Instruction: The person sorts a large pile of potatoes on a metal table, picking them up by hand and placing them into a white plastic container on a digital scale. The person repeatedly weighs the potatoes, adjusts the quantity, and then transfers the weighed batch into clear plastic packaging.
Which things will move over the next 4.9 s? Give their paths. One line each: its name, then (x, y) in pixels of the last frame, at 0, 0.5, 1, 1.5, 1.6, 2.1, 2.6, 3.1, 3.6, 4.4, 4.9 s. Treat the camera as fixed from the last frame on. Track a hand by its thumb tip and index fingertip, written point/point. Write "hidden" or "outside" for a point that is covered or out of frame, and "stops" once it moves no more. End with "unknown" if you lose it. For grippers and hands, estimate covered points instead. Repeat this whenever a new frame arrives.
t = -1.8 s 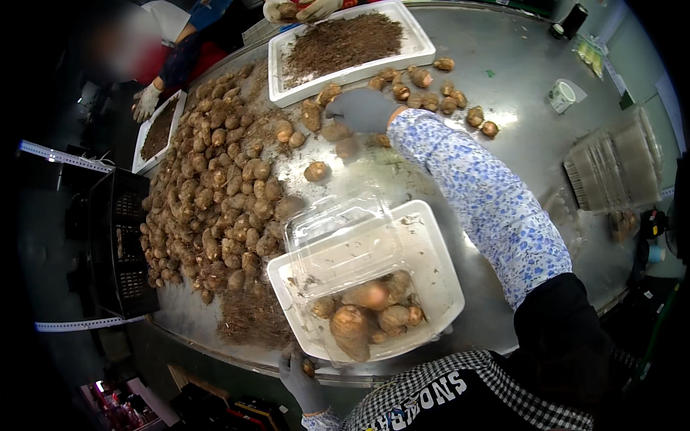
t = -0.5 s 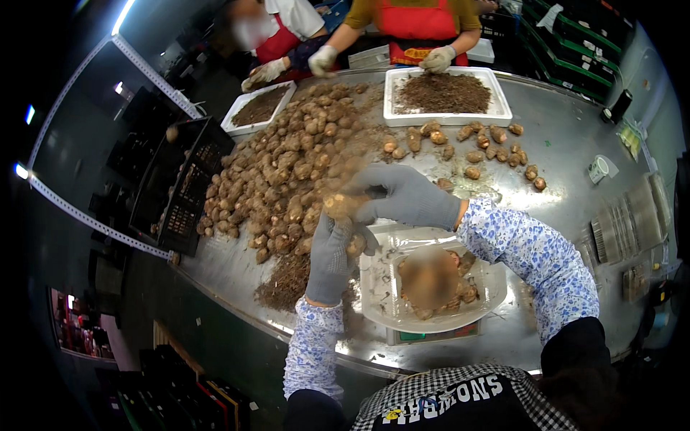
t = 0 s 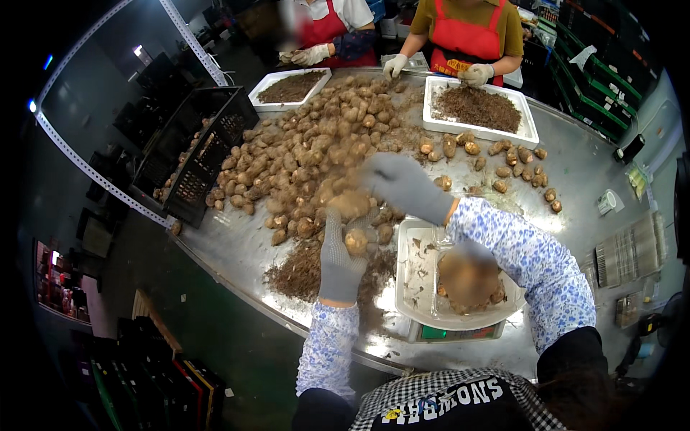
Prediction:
small round taro: (356, 241) (343, 245) (337, 265) (367, 280) (366, 285) (363, 308) (359, 329) (387, 356) (450, 358) (521, 350) hidden
elongated taro with pale tip: (348, 205) (336, 209) (331, 225) (369, 234) (372, 237) (366, 254) (364, 292) (396, 322) (489, 340) (531, 340) hidden
left hand: (330, 211)/(355, 203) (321, 218)/(343, 202) (336, 242)/(331, 213) (364, 252)/(361, 221) (371, 252)/(367, 223) (368, 279)/(352, 241) (370, 305)/(361, 286) (403, 338)/(395, 314) (481, 358)/(485, 315) (538, 339)/(536, 338) (548, 334)/(542, 337)
right hand: (359, 191)/(364, 183) (371, 213)/(365, 200) (370, 210)/(364, 191) (383, 244)/(376, 212) (382, 249)/(373, 222) (395, 211)/(386, 196) (545, 239)/(536, 235) (546, 311)/(538, 305) (507, 349)/(497, 327) (550, 326)/(548, 328) (558, 333)/(556, 339)

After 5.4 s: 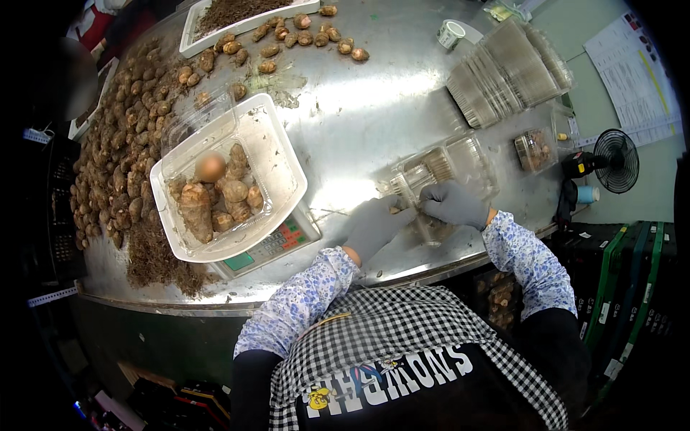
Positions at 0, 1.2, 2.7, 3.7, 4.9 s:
small clear clamshell box: hidden hidden (394, 78) (387, 104) (387, 104)
medium oval taro: hidden hidden hidden (343, 57) (364, 233)
left hand: (413, 213)/(402, 214) (430, 224)/(417, 228) (385, 120)/(367, 115) (391, 175)/(391, 165) (363, 255)/(366, 236)
right hand: (422, 206)/(426, 211) (436, 214)/(434, 219) (406, 121)/(405, 116) (341, 59)/(342, 39) (331, 185)/(325, 185)

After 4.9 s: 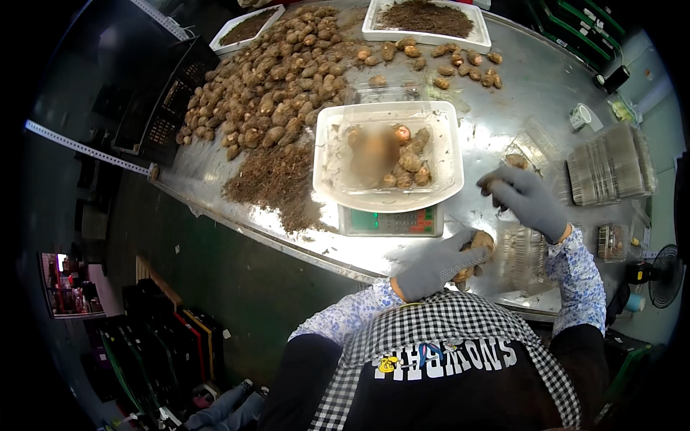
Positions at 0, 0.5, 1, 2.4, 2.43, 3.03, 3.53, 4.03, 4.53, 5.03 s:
small round taro: (461, 275) (390, 270) (281, 254) (398, 203) (399, 203) (295, 238) hidden hidden hidden hidden
small paring knife: hidden (461, 214) (460, 227) (425, 220) (426, 220) (448, 217) hidden hidden hidden hidden
medium oval taro: (481, 244) (411, 177) (254, 242) (393, 174) (401, 168) (395, 170) stops
left hand: (484, 253)/(486, 244) (424, 200)/(404, 166) (252, 237)/(239, 214) (397, 170)/(399, 146) (402, 165)/(402, 138) (281, 211)/(291, 200) (380, 212)/(376, 182) (425, 186)/(420, 151) (416, 175)/(413, 146) (318, 220)/(318, 210)
right hand: (493, 189)/(483, 189) (471, 220)/(467, 216) (477, 233)/(467, 231) (436, 229)/(429, 223) (437, 229)/(430, 223) (456, 221)/(450, 220) (431, 186)/(434, 182) (444, 168)/(443, 168) (473, 193)/(472, 195) (348, 248)/(343, 224)

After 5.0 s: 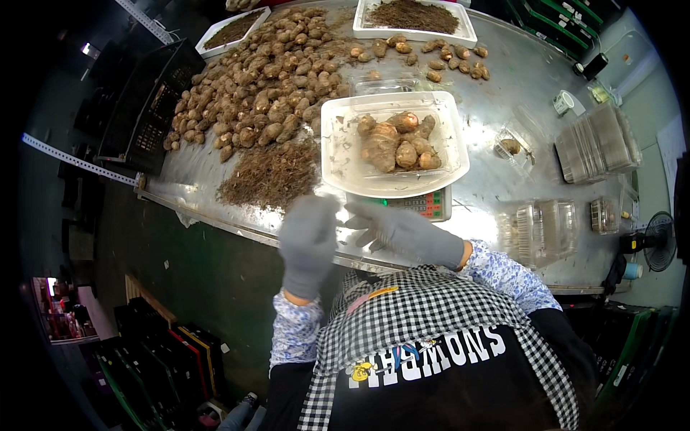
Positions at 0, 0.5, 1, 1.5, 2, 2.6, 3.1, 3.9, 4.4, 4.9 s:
clear clamshell box of taro: (397, 137) (397, 137) (397, 137) (398, 135) (397, 143) (396, 145) (425, 127) (547, 370) (505, 341) hidden
small round taro: hidden hidden hidden hidden hidden (339, 204) (368, 191) (431, 214) (460, 225) (455, 225)
left hand: (336, 209)/(336, 198) (288, 194)/(285, 186) (343, 141)/(339, 127) (383, 174)/(385, 145) (352, 176)/(347, 157) (354, 180)/(356, 189) (384, 188)/(385, 189) (520, 266)/(518, 267) (477, 219)/(481, 214) (471, 207)/(472, 212)
right hand: (369, 235)/(357, 213) (416, 254)/(414, 249) (479, 106)/(466, 108) (419, 79)/(410, 65) (442, 169)/(439, 156) (444, 165)/(435, 180) (460, 165)/(466, 138) (543, 375)/(543, 369) (510, 349)/(500, 353) (574, 289)/(574, 285)

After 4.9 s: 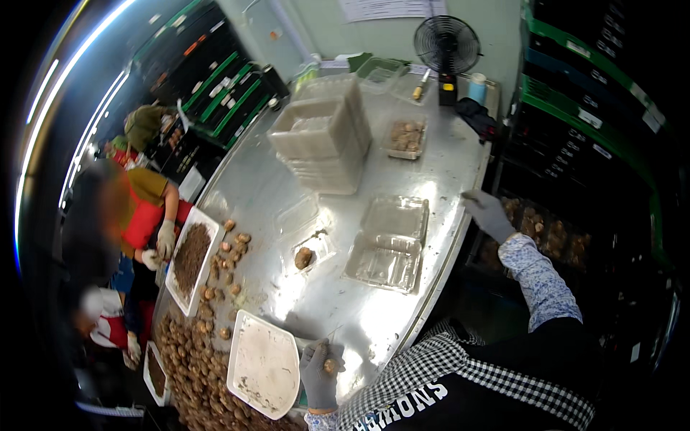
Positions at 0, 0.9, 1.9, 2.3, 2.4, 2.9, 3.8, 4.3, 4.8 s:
small round taro: (330, 366) (384, 300) (391, 294) (300, 379) (289, 398) outside hidden hidden hidden
empty large clear clamshell box: (389, 244) (388, 239) (369, 242) (272, 330) (262, 347) (257, 369) (264, 349) (266, 366) (261, 369)
left hand: (320, 348)/(328, 345) (376, 282)/(379, 282) (378, 276)/(379, 278) (283, 368)/(271, 360) (269, 393)/(260, 384) (255, 430)/(254, 423) (279, 390)/(275, 386) (258, 421)/(259, 418) outside
right hand: (468, 207)/(466, 202) (377, 275)/(382, 271) (371, 240)/(373, 235) (304, 342)/(300, 337) (296, 359)/(291, 355) (299, 384)/(295, 378) (297, 353)/(293, 353) (307, 379)/(298, 377) (285, 370)/(241, 342)

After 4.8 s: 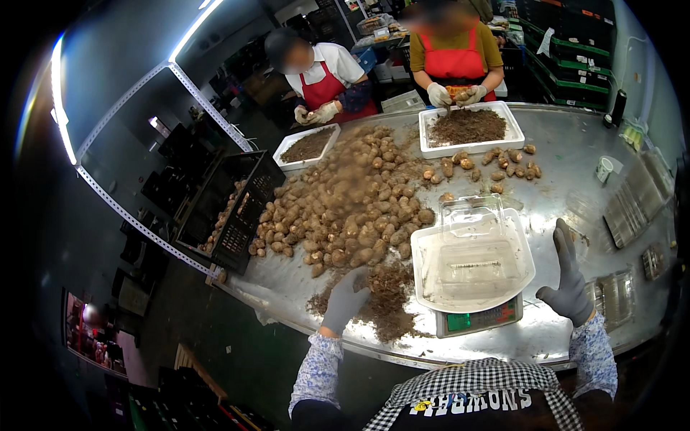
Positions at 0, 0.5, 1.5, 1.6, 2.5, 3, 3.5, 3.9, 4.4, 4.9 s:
small round taro: hidden hidden hidden hidden hidden (388, 238) (358, 275) (353, 284) (357, 286) (367, 294)
large oblong taro: (447, 167) (447, 167) (447, 167) (447, 168) (452, 164) (384, 203) (346, 242) (342, 254) (347, 253) (359, 260)
left hand: (368, 284)/(366, 277) (374, 291)/(373, 283) (356, 327)/(350, 322) (359, 330)/(355, 325) (383, 244)/(375, 238) (377, 208)/(384, 200) (338, 253)/(352, 245) (329, 265)/(347, 255) (330, 266)/(350, 255) (344, 268)/(364, 256)
right hand: (530, 290)/(549, 237) (575, 229)/(572, 207) (459, 163)/(454, 160) (450, 170)/(442, 163) (462, 173)/(448, 155) (388, 201)/(399, 201) (353, 227)/(359, 221) (353, 236)/(359, 231) (373, 237)/(366, 226) (373, 238)/(375, 233)

